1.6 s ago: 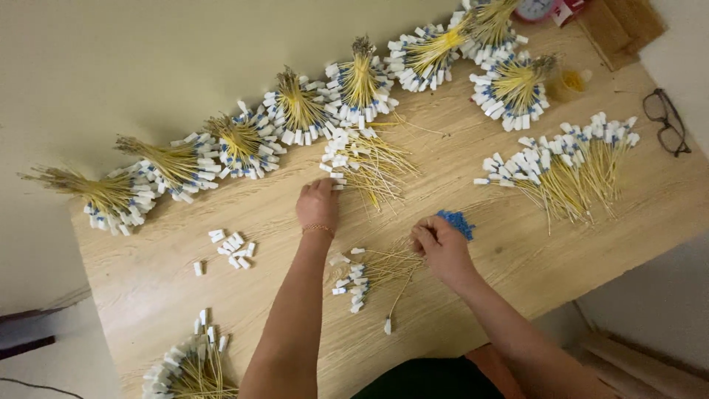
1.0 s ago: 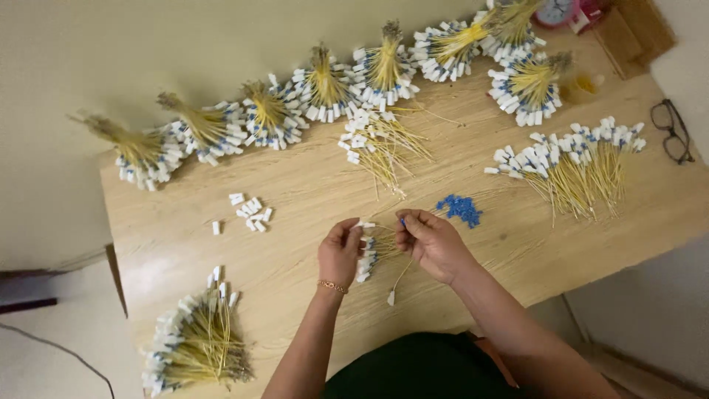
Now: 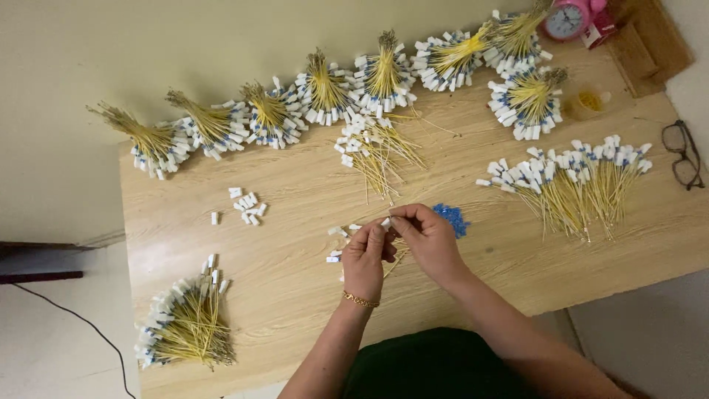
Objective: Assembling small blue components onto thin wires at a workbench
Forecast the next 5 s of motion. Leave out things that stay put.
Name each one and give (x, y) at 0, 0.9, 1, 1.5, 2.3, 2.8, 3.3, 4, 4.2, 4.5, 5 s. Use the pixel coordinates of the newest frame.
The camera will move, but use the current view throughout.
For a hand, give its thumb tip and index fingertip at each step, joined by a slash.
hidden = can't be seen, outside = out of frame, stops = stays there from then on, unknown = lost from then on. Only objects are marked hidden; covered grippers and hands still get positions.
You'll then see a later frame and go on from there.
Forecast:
small bunch of yellow wires with white connectors: (341, 249) (341, 249) (341, 249) (361, 264) (372, 274) (393, 286) (507, 211) hidden hidden hidden hidden
pair of yellow wires with white connectors: hidden hidden hidden hidden hidden hidden (430, 216) (430, 216) (428, 205) (420, 200) (412, 202)
yellow wire with white connector: (387, 223) (355, 223) (355, 227) hidden hidden hidden hidden hidden hidden hidden hidden
left hand: (379, 226)/(385, 221) (346, 218)/(349, 221) (344, 224)/(343, 227) (353, 255)/(360, 243) (354, 199)/(356, 190) (358, 245)/(362, 237) (359, 243)/(363, 235) (358, 235)/(362, 230) (356, 228)/(358, 218) (343, 184)/(343, 174) (352, 172)/(353, 159)
right hand: (391, 221)/(388, 216) (387, 242)/(380, 214) (394, 255)/(383, 221) (371, 262)/(361, 235) (377, 291)/(352, 252) (396, 285)/(393, 280) (518, 231)/(516, 220) (465, 200)/(473, 184) (419, 212)/(434, 192) (416, 203)/(427, 196) (410, 203)/(418, 198)

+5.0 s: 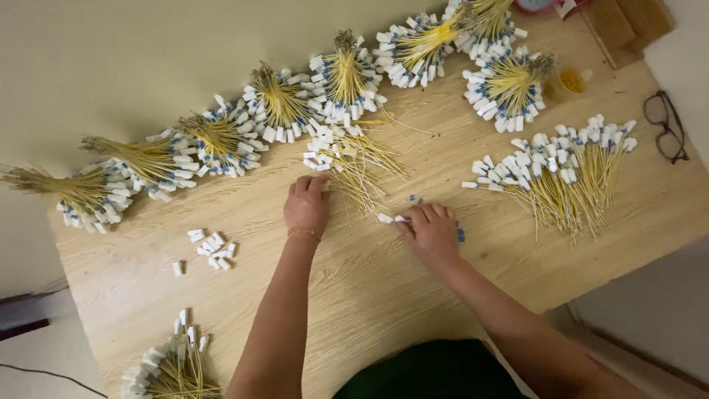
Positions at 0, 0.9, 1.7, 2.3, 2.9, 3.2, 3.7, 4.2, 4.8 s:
loose bunch of yellow wires with white connectors: (347, 158) (347, 158) (332, 197) (349, 319) stops
pair of yellow wires with white connectors: (399, 221) (482, 166) hidden hidden hidden hidden hidden hidden hidden
yellow wire with white connector: (327, 186) (333, 237) hidden hidden hidden hidden hidden hidden hidden
yellow wire with white connector: hidden hidden hidden hidden hidden (331, 246) (342, 240) (352, 247) (353, 240)
left hand: (328, 193)/(327, 178) (334, 244)/(330, 233) (351, 233)/(327, 202) (312, 218)/(317, 210) (335, 265)/(336, 262) (332, 253)/(329, 245) (346, 248)/(341, 234) (341, 248)/(350, 238) (347, 245)/(356, 233)
right hand: (397, 225)/(406, 217) (475, 158)/(485, 142) (349, 185)/(347, 176) (397, 227)/(394, 221) (422, 204)/(420, 199) (416, 203)/(419, 200) (368, 245)/(370, 232) (359, 243)/(357, 234) (356, 242)/(352, 234)

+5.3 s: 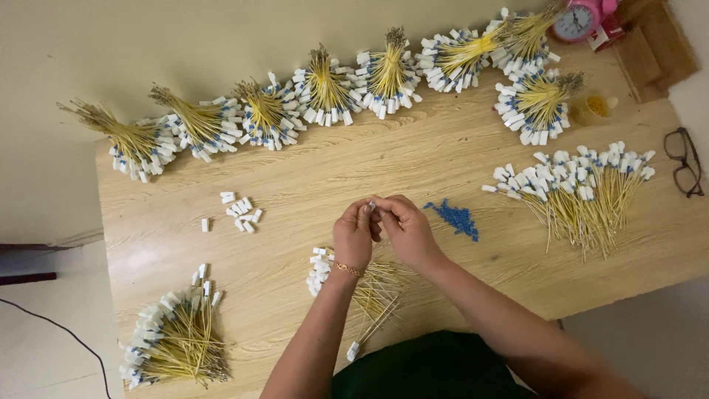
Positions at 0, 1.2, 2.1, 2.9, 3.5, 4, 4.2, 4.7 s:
yellow wire with white connector: (371, 206) (326, 191) stops
yellow wire with white connector: hidden hidden (366, 227) (370, 223) (376, 223) (373, 218) (373, 216) (351, 195)
left hand: (366, 207)/(375, 201) (334, 263)/(336, 255) (363, 233)/(364, 217) (364, 230)/(364, 217) (374, 229)/(372, 217) (368, 224)/(367, 213) (368, 223)/(368, 212) (353, 198)/(353, 193)
right hand: (381, 211)/(372, 201) (404, 217)/(405, 212) (382, 221)/(381, 214) (381, 222)/(379, 216) (376, 215)/(378, 211) (380, 224)/(373, 209) (380, 226)/(372, 208) (414, 205)/(412, 190)

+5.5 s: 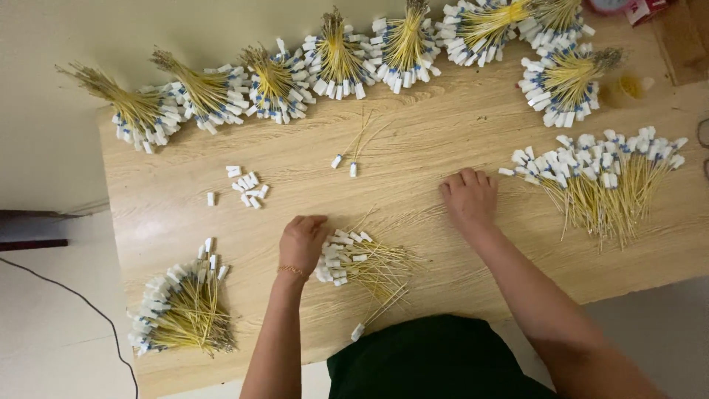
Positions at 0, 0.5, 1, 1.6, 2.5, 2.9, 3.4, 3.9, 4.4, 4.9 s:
yellow wire with white connector: hidden hidden (333, 237) (343, 212) (384, 212) (389, 210) (388, 206) (374, 175) (349, 176) (348, 177)
small blue component: hidden hidden hidden (401, 204) (393, 207) (393, 207) (388, 205) (375, 194) (363, 183) (352, 174)
left hand: (328, 229)/(327, 220) (335, 247)/(324, 234) (333, 245)/(328, 239) (346, 216)/(343, 206) (385, 217)/(385, 205) (389, 218)/(388, 205) (386, 212)/(387, 203) (376, 178)/(371, 174) (348, 186)/(339, 177) (365, 242)/(364, 226)
right hand: (443, 187)/(452, 188) (428, 186)/(431, 188) (411, 200)/(408, 200) (407, 202)/(398, 199) (394, 211)/(392, 200) (392, 207)/(391, 199) (396, 209)/(389, 199) (439, 203)/(437, 189) (462, 259)/(466, 250) (465, 259)/(469, 255)

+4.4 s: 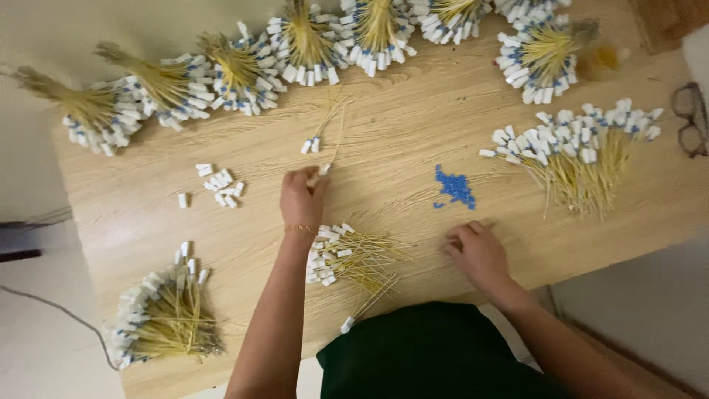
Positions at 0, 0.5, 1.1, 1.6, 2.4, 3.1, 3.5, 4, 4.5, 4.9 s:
yellow wire with white connector: hidden hidden hidden (353, 196) (363, 197) (368, 198) (378, 202) (374, 199) stops
small blue component: (341, 180) (327, 169) stops
small blue component: hidden (448, 245) hidden hidden (385, 198) (384, 199) hidden hidden hidden hidden
left hand: (327, 179)/(316, 170) (349, 235)/(346, 219) (348, 229)/(350, 224) (358, 208)/(355, 190) (350, 198)/(357, 190) (360, 202)/(363, 194) (369, 206)/(375, 196) (364, 203)/(369, 192) stops
right hand: (447, 246)/(451, 236) (450, 245)/(453, 241) (444, 247)/(448, 243) (398, 213)/(392, 206) (388, 200)/(381, 188) (382, 203)/(379, 189) (382, 198)/(380, 189) stops

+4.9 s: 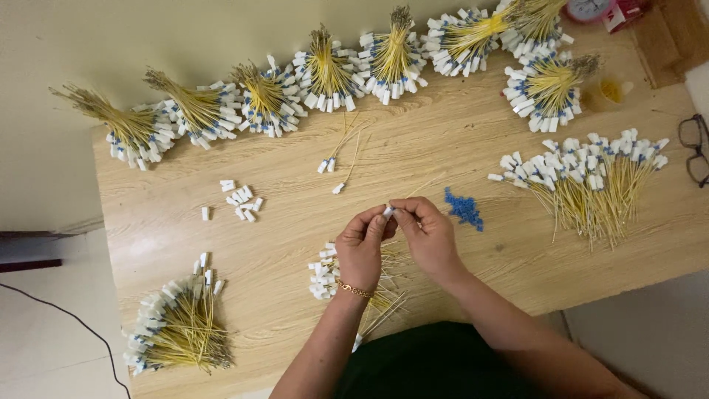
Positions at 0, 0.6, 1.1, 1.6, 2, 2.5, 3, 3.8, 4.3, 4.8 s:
yellow wire with white connector: (389, 211) (391, 213) (390, 211) (376, 202) (342, 173) (320, 168) stops
yellow wire with white connector: hidden hidden hidden hidden hidden hidden hidden (362, 217) (379, 217) (386, 217)
left hand: (381, 218)/(383, 207) (384, 220)/(385, 210) (380, 217)/(385, 208) (369, 205)/(373, 202) (343, 182)/(341, 175) (352, 247)/(350, 231) (350, 248)/(347, 242) (363, 222)/(362, 209) (379, 224)/(380, 216) (383, 224)/(382, 214)
right hand: (392, 212)/(388, 206) (395, 208)/(394, 205) (393, 215)/(388, 206) (381, 220)/(377, 203) (450, 237)/(456, 228) (443, 222)/(448, 222) (447, 218)/(450, 212) (448, 229)/(450, 225) (400, 224)/(401, 218) (402, 215)/(399, 212)

